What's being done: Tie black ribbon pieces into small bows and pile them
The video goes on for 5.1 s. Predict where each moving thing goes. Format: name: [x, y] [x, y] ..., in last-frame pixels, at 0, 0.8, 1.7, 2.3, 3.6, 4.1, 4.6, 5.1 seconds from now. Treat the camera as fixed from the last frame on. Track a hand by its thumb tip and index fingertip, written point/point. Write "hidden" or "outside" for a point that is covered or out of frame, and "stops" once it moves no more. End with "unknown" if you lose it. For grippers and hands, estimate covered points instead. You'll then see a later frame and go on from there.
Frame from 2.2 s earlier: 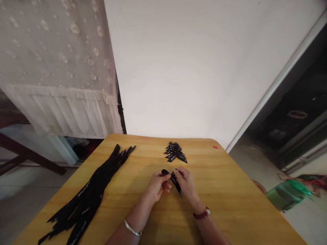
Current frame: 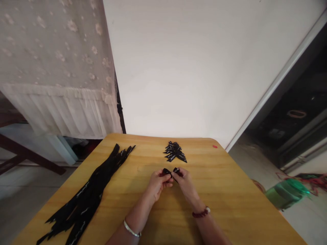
left hand: [172, 175]/[170, 174] [168, 171]/[166, 174] [169, 170]/[168, 172] [171, 173]/[170, 173] [168, 168]/[166, 172] stops

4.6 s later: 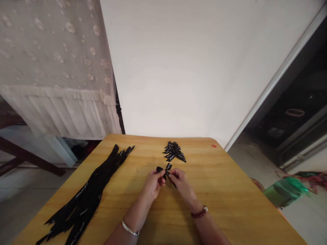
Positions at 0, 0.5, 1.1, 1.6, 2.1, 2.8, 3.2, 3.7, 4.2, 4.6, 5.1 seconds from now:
black ribbon bow: [166, 171] [168, 171] [170, 176] [168, 174] [169, 173] [176, 171] [177, 161] [176, 156] stops
right hand: [169, 174]/[169, 176] [171, 171]/[170, 173] [172, 170]/[174, 177] [171, 170]/[174, 177] [173, 168]/[173, 175] [178, 169]/[178, 173] [181, 159]/[184, 163] [179, 155]/[182, 158] [179, 155]/[182, 157] [179, 153]/[180, 153] [172, 149]/[174, 143]

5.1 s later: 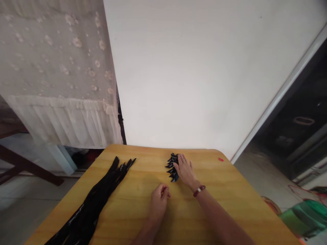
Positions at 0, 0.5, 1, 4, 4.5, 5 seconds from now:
black ribbon strip: hidden hidden hidden [103, 178] [166, 190] [166, 194]
left hand: [168, 187]/[169, 192] [168, 188]/[169, 194] [168, 188]/[170, 194] [109, 171]/[109, 172] [170, 189]/[171, 187] [166, 189]/[165, 192]
right hand: [176, 163]/[178, 155] [170, 166]/[175, 158] [171, 165]/[175, 157] [175, 192]/[173, 191] [167, 206]/[164, 188] [168, 211]/[163, 197]

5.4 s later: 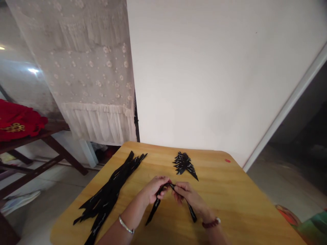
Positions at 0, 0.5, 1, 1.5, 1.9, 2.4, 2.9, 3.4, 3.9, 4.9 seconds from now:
black ribbon strip: [170, 184] [178, 186] [178, 179] [179, 180] [179, 179] [174, 178] [174, 178] [174, 177] [175, 179] [175, 179]
left hand: [170, 178]/[171, 183] [174, 190]/[178, 194] [169, 176]/[175, 177] [172, 188]/[176, 183] [171, 185]/[173, 182] [165, 177]/[166, 175] [164, 177]/[164, 174] [162, 175]/[162, 172] [164, 177]/[165, 173] [164, 177]/[167, 175]
right hand: [174, 187]/[174, 196] [182, 182]/[182, 193] [190, 177]/[188, 183] [189, 176]/[189, 181] [188, 176]/[187, 180] [186, 176]/[180, 180] [188, 175]/[181, 175] [190, 178]/[184, 175] stops

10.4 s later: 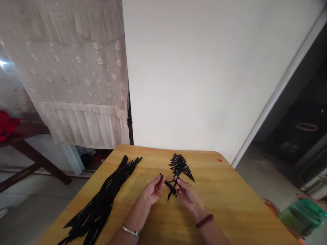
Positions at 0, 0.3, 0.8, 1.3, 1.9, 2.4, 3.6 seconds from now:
left hand: [160, 178]/[161, 176] [162, 181]/[163, 176] [163, 179]/[163, 176] [161, 178]/[162, 176] [162, 178]/[162, 175] [161, 178]/[162, 175] [166, 183]/[165, 181]

